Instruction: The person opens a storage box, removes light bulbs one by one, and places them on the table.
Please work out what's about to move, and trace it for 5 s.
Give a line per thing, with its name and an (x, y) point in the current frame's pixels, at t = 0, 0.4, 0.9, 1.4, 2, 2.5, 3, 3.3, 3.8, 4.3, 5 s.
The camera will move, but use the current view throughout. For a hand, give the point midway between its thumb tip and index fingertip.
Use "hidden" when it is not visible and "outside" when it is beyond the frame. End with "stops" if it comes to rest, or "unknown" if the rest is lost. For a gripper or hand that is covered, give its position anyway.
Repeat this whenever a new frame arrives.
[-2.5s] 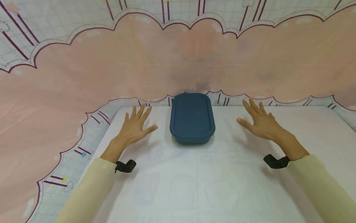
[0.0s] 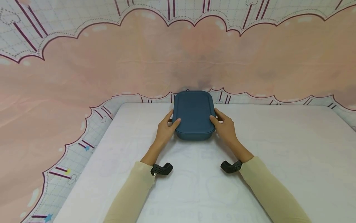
dark blue box lid: (194, 112) (194, 112) (194, 112) (195, 111) (194, 107) (186, 103) (173, 101) (165, 103) (153, 105) (145, 109) (144, 114)
left hand: (173, 114) (173, 114) (173, 114) (174, 113) (173, 109) (163, 107) (149, 106) (141, 109) (128, 110) (120, 113) (120, 120)
right hand: (209, 112) (209, 112) (210, 112) (211, 111) (212, 106) (204, 103) (191, 103) (183, 104) (171, 108) (162, 112) (156, 120)

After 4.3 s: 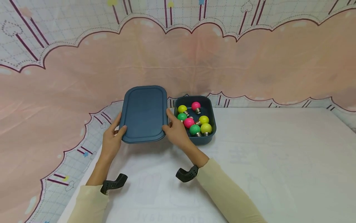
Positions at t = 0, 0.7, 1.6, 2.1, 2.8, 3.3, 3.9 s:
dark blue box lid: (144, 114) (143, 119) (143, 130) (143, 131) stops
left hand: (120, 119) (120, 125) (121, 132) (122, 134) (123, 135) (124, 125) (143, 114)
right hand: (162, 117) (156, 125) (154, 134) (154, 135) (152, 136) (148, 129) (173, 113)

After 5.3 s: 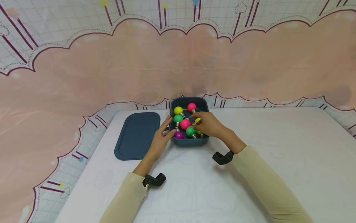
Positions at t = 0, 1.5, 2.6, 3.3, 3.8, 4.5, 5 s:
green light bulb: (191, 132) (190, 130) (195, 114) (213, 107) (221, 110) (221, 116) (221, 116)
right hand: (187, 123) (183, 130) (189, 112) (207, 103) (215, 107) (216, 113) (216, 112)

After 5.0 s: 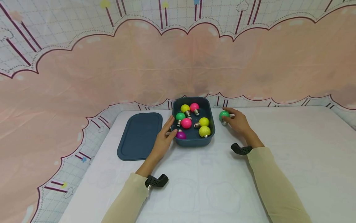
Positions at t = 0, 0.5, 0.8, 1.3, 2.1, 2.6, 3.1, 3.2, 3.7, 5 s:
right hand: (219, 112) (220, 112) (221, 111) (222, 111) (207, 103) (191, 111) (184, 116) (184, 117) (182, 122) (179, 125)

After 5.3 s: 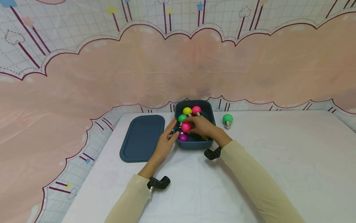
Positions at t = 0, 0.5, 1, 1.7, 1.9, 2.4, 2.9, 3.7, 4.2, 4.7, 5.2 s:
pink light bulb: (186, 127) (186, 122) (196, 113) (214, 108) (220, 107) (234, 108) (241, 115) (242, 120) stops
right hand: (181, 127) (182, 122) (190, 112) (209, 108) (215, 106) (229, 107) (237, 113) (238, 117) (237, 118) (239, 117) (243, 108)

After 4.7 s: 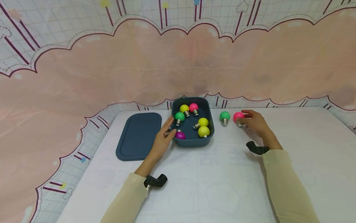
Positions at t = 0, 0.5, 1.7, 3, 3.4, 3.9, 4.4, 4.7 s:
purple light bulb: (180, 135) (180, 135) (180, 135) (180, 134) (181, 132) (183, 130) (182, 128) (185, 122)
right hand: (236, 115) (240, 106) (194, 112) (176, 135) (177, 132) (178, 131) (178, 127) (181, 122)

